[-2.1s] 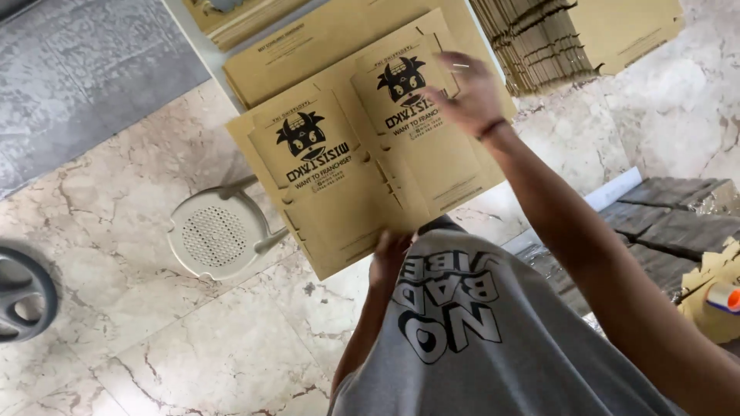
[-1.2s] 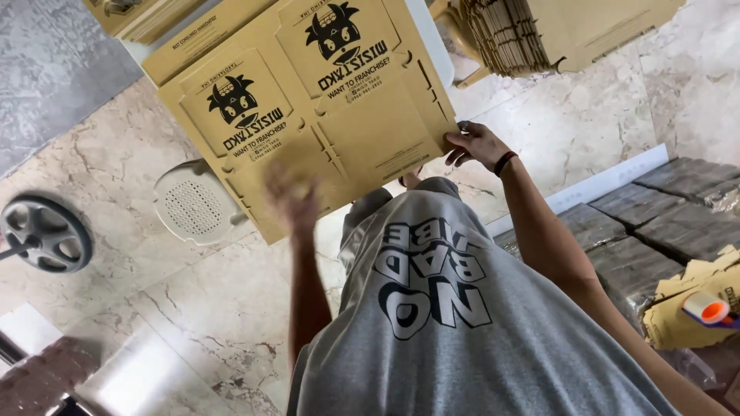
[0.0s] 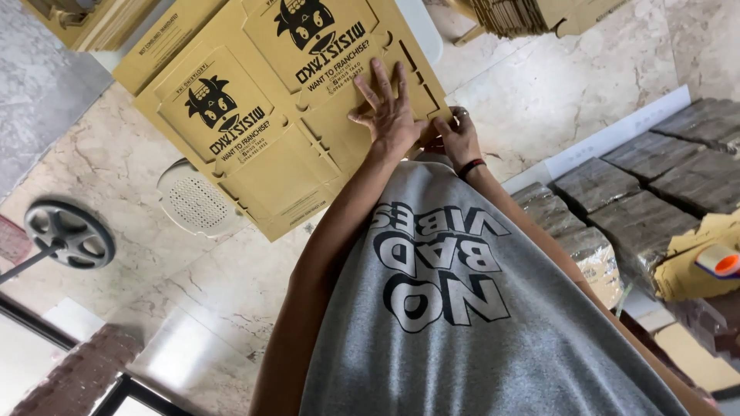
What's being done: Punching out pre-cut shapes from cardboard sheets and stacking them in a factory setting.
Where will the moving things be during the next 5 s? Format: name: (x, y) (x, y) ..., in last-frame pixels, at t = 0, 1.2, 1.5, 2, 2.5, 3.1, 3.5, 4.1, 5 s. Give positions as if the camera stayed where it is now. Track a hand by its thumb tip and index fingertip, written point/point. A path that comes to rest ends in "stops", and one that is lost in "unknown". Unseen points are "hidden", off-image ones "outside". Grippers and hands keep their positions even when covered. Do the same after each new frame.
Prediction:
die-cut cardboard sheets (outer frame): (295, 110) (288, 110) (289, 106) (289, 113) (287, 118) (294, 121) (297, 123) (299, 132) (314, 94)
left hand: (429, 126)/(393, 65) (400, 129)/(399, 76) (397, 137)/(396, 95) (358, 144)/(380, 106) (334, 143)/(389, 134) (337, 148)/(382, 126) (344, 153)/(384, 122) (336, 146)/(392, 127) (423, 144)/(425, 128)
right hand: (436, 119)/(441, 115) (417, 144)/(438, 152) (417, 136)/(441, 148) (386, 163)/(384, 177) (369, 160)/(369, 183) (341, 191)/(341, 199) (342, 180)/(348, 202) (349, 175)/(349, 175) (427, 140)/(422, 136)

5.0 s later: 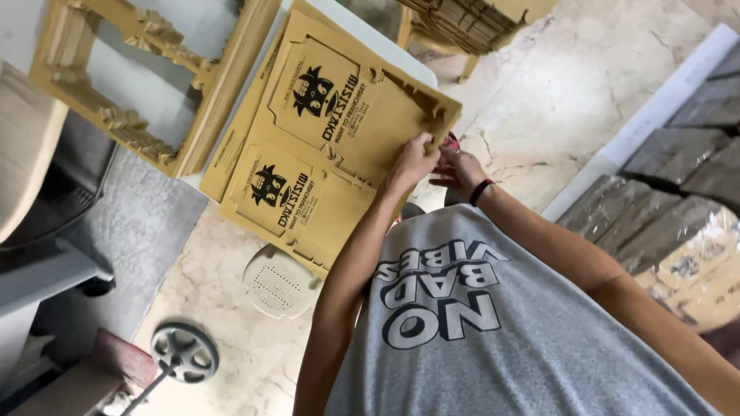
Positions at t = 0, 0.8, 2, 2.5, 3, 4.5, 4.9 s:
die-cut cardboard sheets (outer frame): (335, 150) (317, 164) (333, 166) (330, 162) (337, 158) (324, 176) (325, 172)
printed cardboard box cutouts: hidden (429, 100) outside outside outside stops
left hand: (437, 157)/(436, 144) (404, 166)/(401, 169) (462, 149)/(455, 159) (455, 146)/(455, 152) (463, 137)/(457, 131) (374, 280)/(373, 282) (361, 279)/(340, 279)
right hand: (443, 155)/(439, 156) (452, 99)/(456, 108) outside outside (553, 43)/(543, 49) (402, 142)/(407, 138) (405, 162)/(421, 173)

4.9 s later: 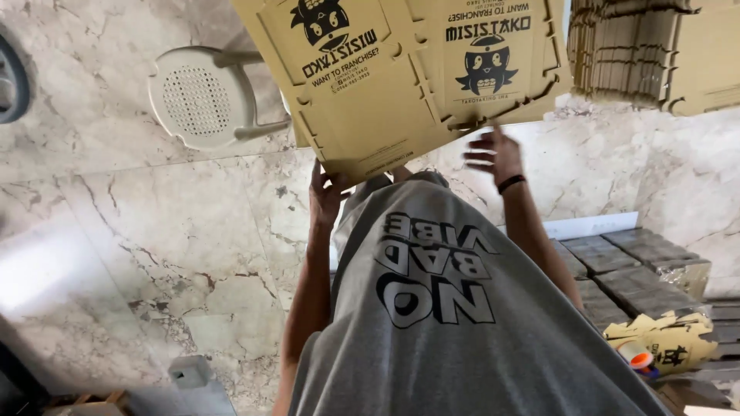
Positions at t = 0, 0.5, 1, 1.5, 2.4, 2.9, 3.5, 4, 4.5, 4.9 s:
die-cut cardboard sheets (outer frame): (407, 46) (414, 69) (413, 72) (398, 60) (405, 50) (403, 51) (402, 56) (402, 60) (404, 60) (404, 53)
left hand: (343, 176)/(317, 159) (429, 127)/(389, 75) (415, 125)/(386, 74) (430, 116)/(437, 110) (431, 114)/(437, 112) (431, 110)/(436, 115) (416, 141)/(407, 76) (398, 129)/(396, 74) (397, 130)/(399, 77) (398, 134)/(389, 97)
right hand: (494, 117)/(484, 137) (430, 140)/(420, 140) (428, 140)/(422, 133) (430, 128)/(436, 128) (426, 125)/(437, 124) (428, 128)/(435, 132) (432, 127)/(427, 135) (421, 132)/(418, 134) (415, 131)/(418, 138) (414, 130)/(416, 133)

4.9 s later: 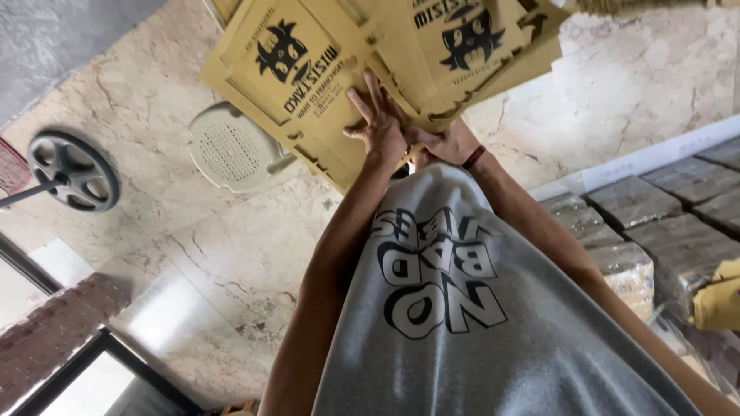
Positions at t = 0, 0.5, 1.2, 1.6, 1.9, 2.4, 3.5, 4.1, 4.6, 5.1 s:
die-cut cardboard sheets (outer frame): (376, 46) (385, 54) (333, 99) (330, 97) (325, 101) (328, 97) (328, 99) (368, 49) (375, 29) (358, 18)
left hand: (401, 124)/(381, 91) (379, 136)/(379, 101) (335, 153)/(385, 150) (331, 156)/(383, 150) (334, 158)/(382, 136) (345, 157)/(389, 147) (351, 155)/(377, 114) (377, 196)/(361, 199) (369, 183)/(358, 193) (367, 177)/(355, 190)
right hand: (403, 124)/(407, 125) (386, 154)/(395, 166) (355, 176)/(358, 191) (349, 189)/(354, 196) (340, 188)/(340, 205) (348, 185)/(338, 196) (363, 185)/(345, 201) (358, 200)/(357, 212) (506, 81)/(511, 35) (518, 17)/(533, 1)

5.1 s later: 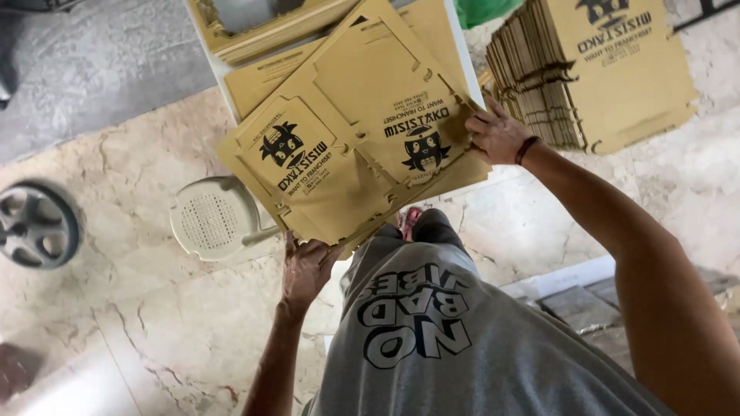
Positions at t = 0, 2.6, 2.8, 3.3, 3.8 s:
die-cut cardboard sheets (outer frame): (353, 133) outside outside outside outside
printed cardboard box cutouts: hidden (328, 174) (328, 174) (328, 174) (355, 192)
left hand: (345, 250)/(333, 261) outside (267, 52)/(241, 31) (260, 61)/(254, 39) (334, 244)/(314, 253)
right hand: (468, 149)/(478, 141) outside outside outside unknown

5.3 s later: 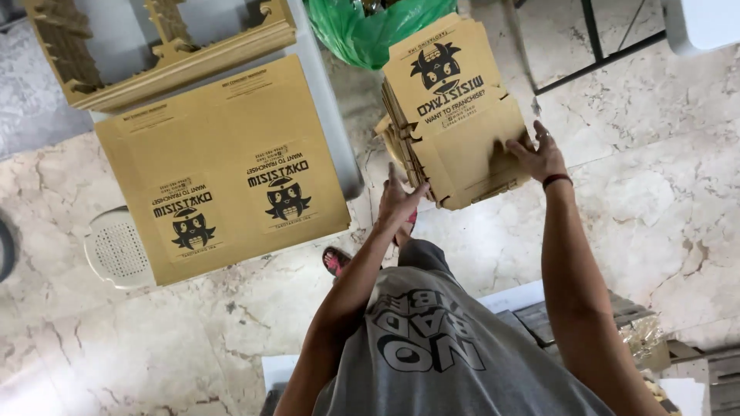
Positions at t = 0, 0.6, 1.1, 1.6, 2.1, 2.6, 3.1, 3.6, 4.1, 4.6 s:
printed cardboard box cutouts: (460, 113) (455, 118) (447, 125) stops
unpunched printed cardboard sheets: (225, 171) (225, 171) (225, 171) (215, 178) (209, 176) (189, 173) (203, 172) (202, 175) (193, 179) (219, 216)
left hand: (432, 184)/(393, 161) (438, 165)/(408, 144) (202, 231)/(183, 223) (149, 259)/(136, 247) (150, 263)/(139, 248) (149, 264)/(144, 251) (144, 262)/(142, 249) (147, 259)/(143, 245) (138, 260)/(138, 251) (175, 303)/(138, 290)
right hand: (507, 147)/(535, 126) (500, 167)/(508, 152) (376, 197)/(382, 196) (343, 202)/(356, 201) (346, 202)/(355, 202) (317, 202)/(331, 207) (347, 201)/(358, 202) (319, 201)/(337, 202) (313, 227)/(321, 223) (336, 252)/(345, 254)

